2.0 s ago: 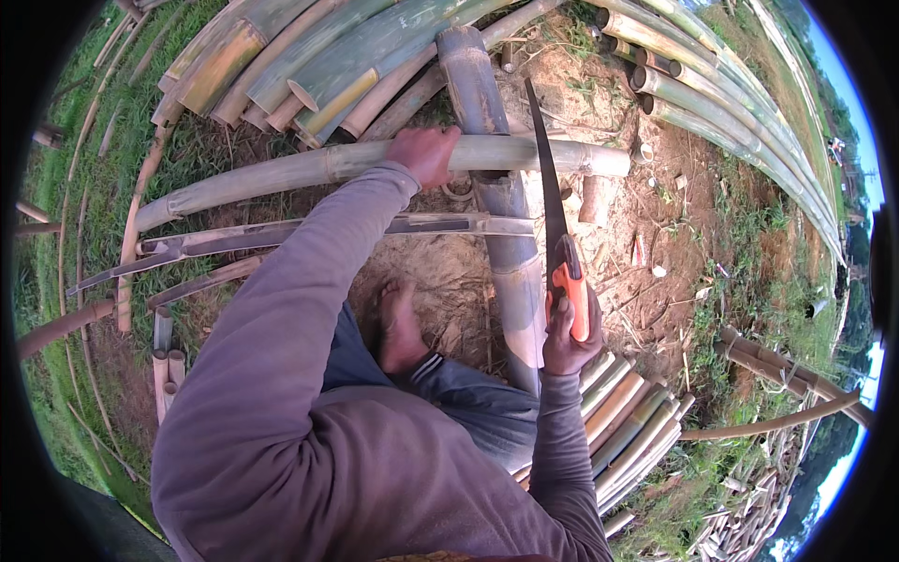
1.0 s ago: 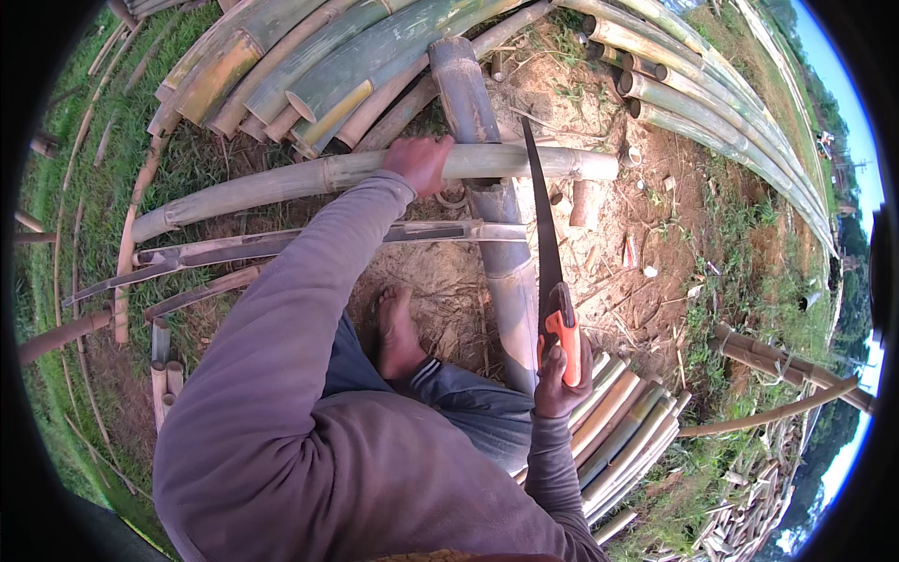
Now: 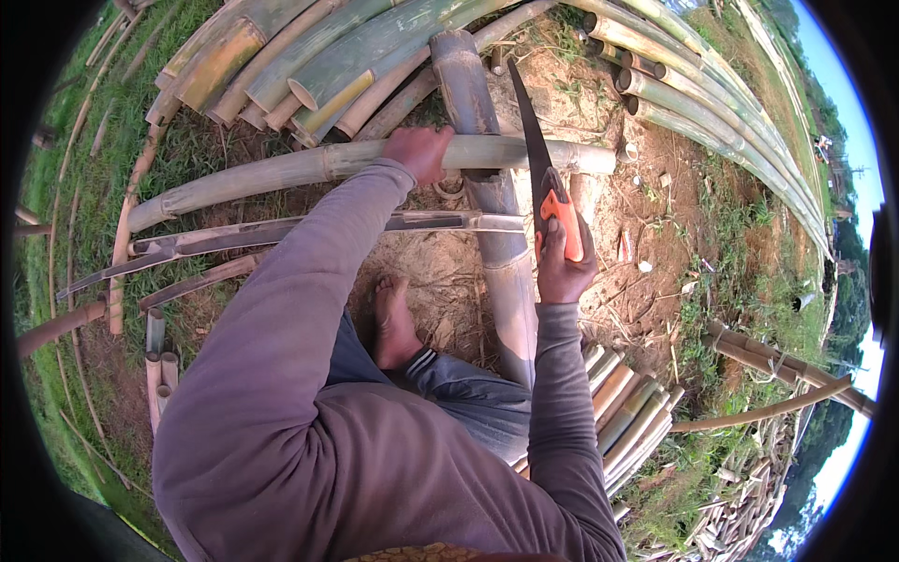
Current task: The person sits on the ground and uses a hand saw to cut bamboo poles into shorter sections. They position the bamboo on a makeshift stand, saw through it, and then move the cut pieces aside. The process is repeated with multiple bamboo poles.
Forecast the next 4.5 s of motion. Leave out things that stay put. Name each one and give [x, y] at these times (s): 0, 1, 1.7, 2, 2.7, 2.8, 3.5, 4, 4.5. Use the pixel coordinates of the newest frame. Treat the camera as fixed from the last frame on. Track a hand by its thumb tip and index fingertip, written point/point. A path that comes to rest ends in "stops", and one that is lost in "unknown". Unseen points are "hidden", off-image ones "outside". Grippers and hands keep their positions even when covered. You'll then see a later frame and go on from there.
hand saw with orange handle: [542, 169] [543, 216] [544, 216] [547, 218] [549, 213] [550, 215] [545, 217] [549, 214] [544, 179]
right hand: [557, 223]/[567, 211] [547, 295]/[554, 289] [546, 293]/[554, 289] [545, 302]/[559, 285] [547, 288]/[560, 286] [547, 286]/[558, 285] [542, 288]/[554, 286] [545, 286]/[569, 269] [553, 240]/[567, 226]

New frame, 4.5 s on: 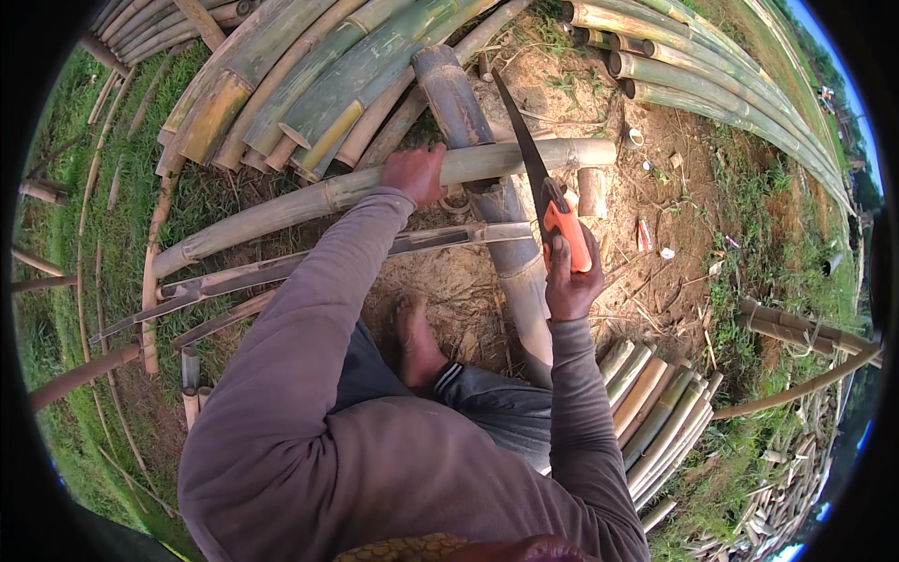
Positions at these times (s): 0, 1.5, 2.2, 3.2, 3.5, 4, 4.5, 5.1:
hand saw with orange handle: [541, 180] [561, 270] [556, 255] [555, 247] [536, 150] [541, 189] [556, 255] [549, 236]
right hand: [558, 240]/[572, 224] [582, 353]/[586, 341] [581, 340]/[581, 333] [575, 330]/[580, 325] [557, 186]/[558, 193] [565, 251]/[568, 249] [578, 322]/[580, 315] [570, 314]/[572, 306]

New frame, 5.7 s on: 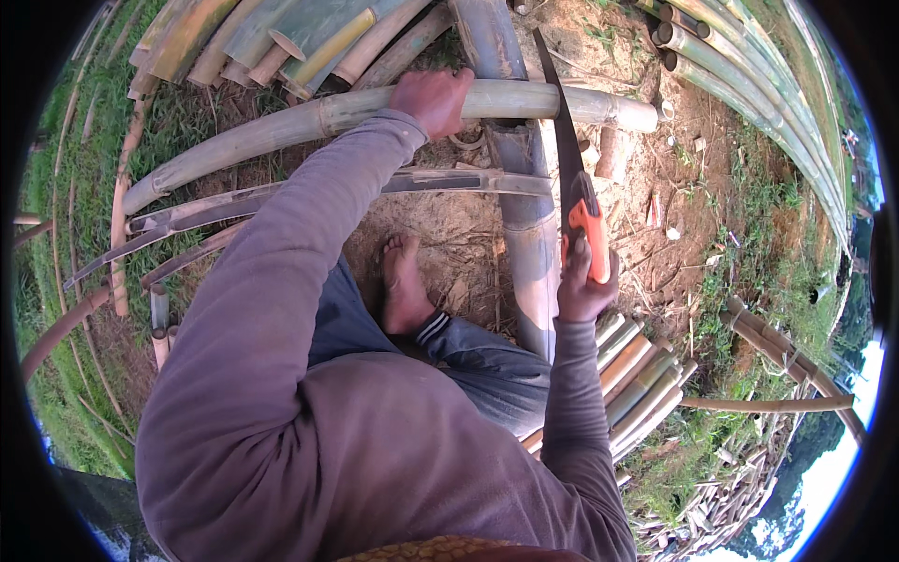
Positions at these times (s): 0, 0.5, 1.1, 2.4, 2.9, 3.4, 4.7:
hand saw with orange handle: [570, 162] [576, 204] [574, 168] [575, 100] [571, 111] [568, 122] [602, 209]
left hand: [462, 120]/[458, 85] [459, 126]/[460, 93] [454, 124]/[460, 84] [463, 118]/[470, 85] [462, 114]/[466, 83] [461, 118]/[464, 85] [485, 121]/[459, 80]
right hand: [583, 240]/[586, 236] [582, 293]/[582, 293] [586, 259]/[586, 257] [593, 164]/[591, 167] [585, 174]/[588, 179] [578, 188]/[579, 192] [558, 174]/[584, 150]

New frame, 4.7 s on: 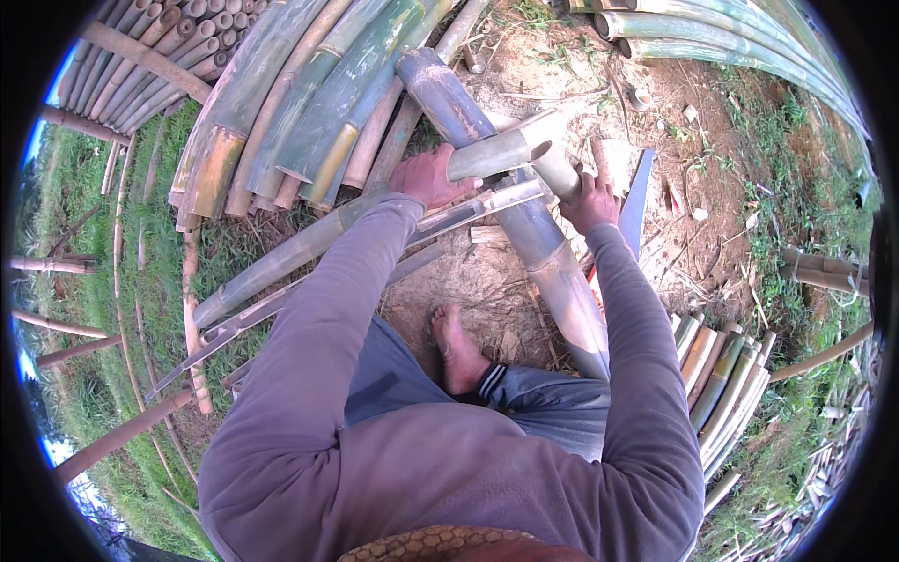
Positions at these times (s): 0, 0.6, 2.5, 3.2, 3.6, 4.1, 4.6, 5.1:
long pale green bamboo pole: [374, 208] [245, 70] [790, 366] [682, 454] [668, 452] [673, 446] stops
short bamboo offcut: [556, 170] [568, 317] hidden hidden hidden hidden hidden hidden
left hand: [476, 186]/[445, 158] [256, 67]/[214, 34] unknown
right hand: [566, 208]/[580, 175] [562, 358]/[594, 321] [693, 488]/[740, 481] [608, 486]/[633, 485] [607, 481]/[635, 482] [612, 480]/[639, 484] [605, 473]/[636, 468] [617, 477]/[640, 477]

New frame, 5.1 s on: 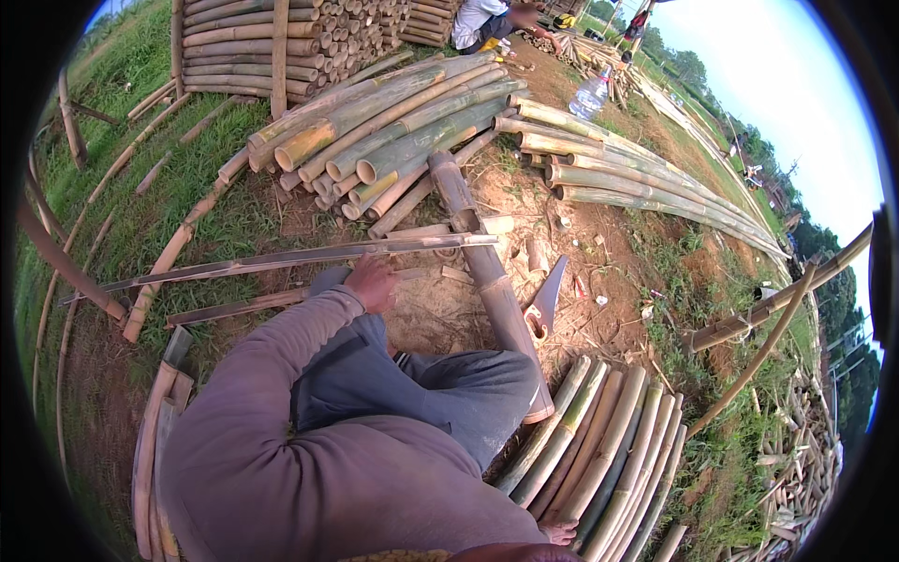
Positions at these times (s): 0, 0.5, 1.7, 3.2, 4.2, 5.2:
left hand: [393, 302]/[395, 281] [396, 310]/[389, 298] stops
right hand: [554, 522]/[580, 520] [526, 390]/[544, 386] [482, 369]/[497, 361] [558, 281]/[581, 267] [458, 396]/[465, 364] [498, 412]/[517, 383]

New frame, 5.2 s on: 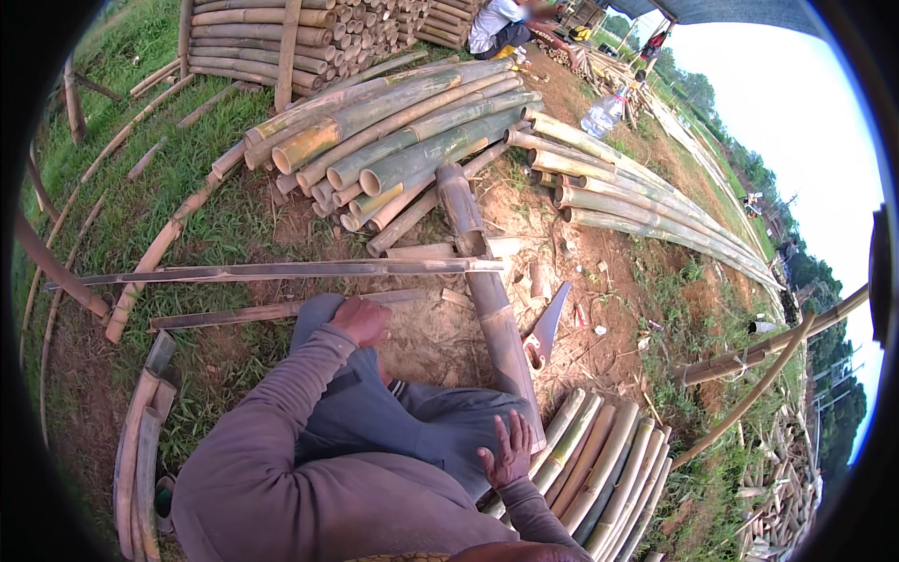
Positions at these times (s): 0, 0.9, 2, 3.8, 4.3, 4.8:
left hand: [385, 336]/[384, 318] [328, 429]/[287, 370] [323, 419]/[302, 372] unknown
right hand: [489, 447]/[510, 418] [492, 382]/[503, 380] [493, 385]/[502, 384] [826, 428]/[860, 371] [790, 388]/[820, 340] [758, 528]/[802, 473]

